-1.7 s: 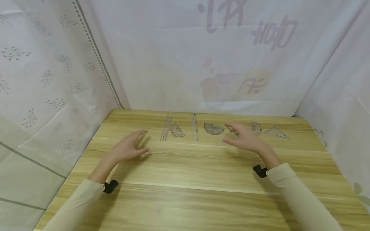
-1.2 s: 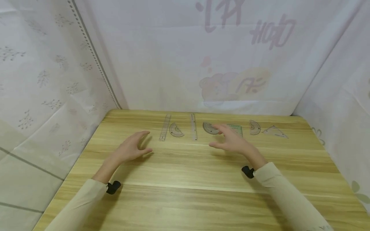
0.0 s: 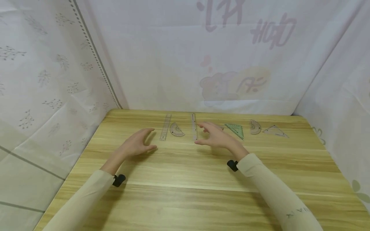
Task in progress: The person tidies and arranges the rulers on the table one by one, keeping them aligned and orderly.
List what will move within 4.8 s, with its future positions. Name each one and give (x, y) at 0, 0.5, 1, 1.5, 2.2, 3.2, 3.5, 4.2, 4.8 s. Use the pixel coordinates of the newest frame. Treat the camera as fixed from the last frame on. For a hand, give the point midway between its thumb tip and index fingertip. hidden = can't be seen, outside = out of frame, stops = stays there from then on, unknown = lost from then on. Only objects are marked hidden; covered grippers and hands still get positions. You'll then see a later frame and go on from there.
right hand: (191, 133) (185, 131) (183, 130) (182, 129) (178, 128) (174, 126) stops

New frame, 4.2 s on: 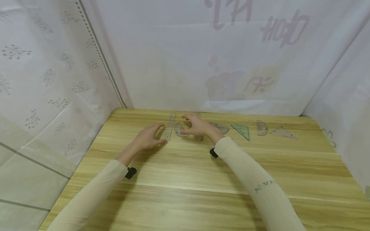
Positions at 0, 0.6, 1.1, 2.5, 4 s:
right hand: (176, 124) (178, 124) (176, 123) (171, 121) (170, 119)

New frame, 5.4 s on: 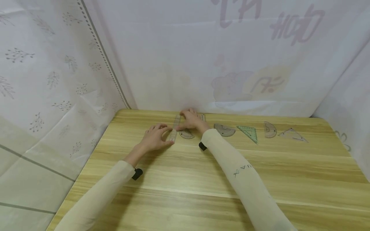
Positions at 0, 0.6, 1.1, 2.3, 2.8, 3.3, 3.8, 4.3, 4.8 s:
clear plastic straight ruler: (175, 128) (175, 127) (175, 128) (174, 130) (175, 130) (179, 132) (181, 135) (184, 137) (186, 139)
right hand: (173, 122) (173, 121) (173, 120) (172, 118) (174, 118) (177, 118) (180, 122) (183, 123) (185, 124)

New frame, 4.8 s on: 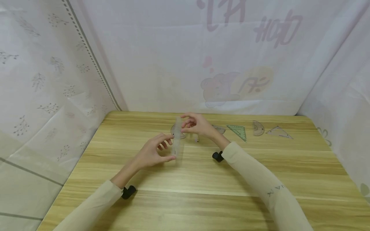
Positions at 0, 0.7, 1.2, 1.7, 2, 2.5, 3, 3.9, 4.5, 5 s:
clear plastic straight ruler: (177, 138) (181, 139) (180, 140) (183, 140) (184, 142) (188, 147) (191, 149) (196, 155) (199, 158) (195, 160)
left hand: (170, 149) (174, 151) (173, 152) (175, 156) (176, 160) (181, 166) (184, 168) (188, 174) (191, 178) (187, 179)
right hand: (176, 124) (180, 123) (180, 123) (183, 125) (184, 127) (188, 132) (192, 133) (198, 138) (201, 142) (195, 143)

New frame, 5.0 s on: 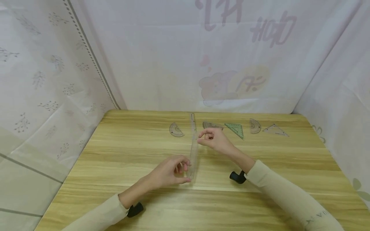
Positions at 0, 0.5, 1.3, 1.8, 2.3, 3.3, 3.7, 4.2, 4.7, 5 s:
clear plastic straight ruler: (193, 157) (185, 159) (181, 163) (179, 164) (176, 165) (172, 168) (172, 167) (171, 167) stops
left hand: (186, 176) (177, 177) (172, 182) (170, 184) (168, 184) (164, 186) (164, 184) stops
right hand: (194, 141) (185, 142) (179, 146) (177, 148) (174, 149) (171, 153) (171, 153) (170, 153) stops

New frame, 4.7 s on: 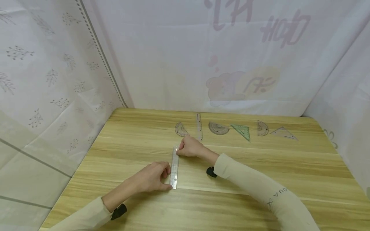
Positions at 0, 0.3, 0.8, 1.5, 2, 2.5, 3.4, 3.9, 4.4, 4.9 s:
left hand: (165, 183) (165, 183) (165, 181) (166, 173) (169, 165) (170, 153) (167, 139) (169, 137) stops
right hand: (174, 154) (175, 155) (175, 151) (181, 149) (184, 147) (188, 144) (188, 134) (186, 133) (185, 131) (183, 130)

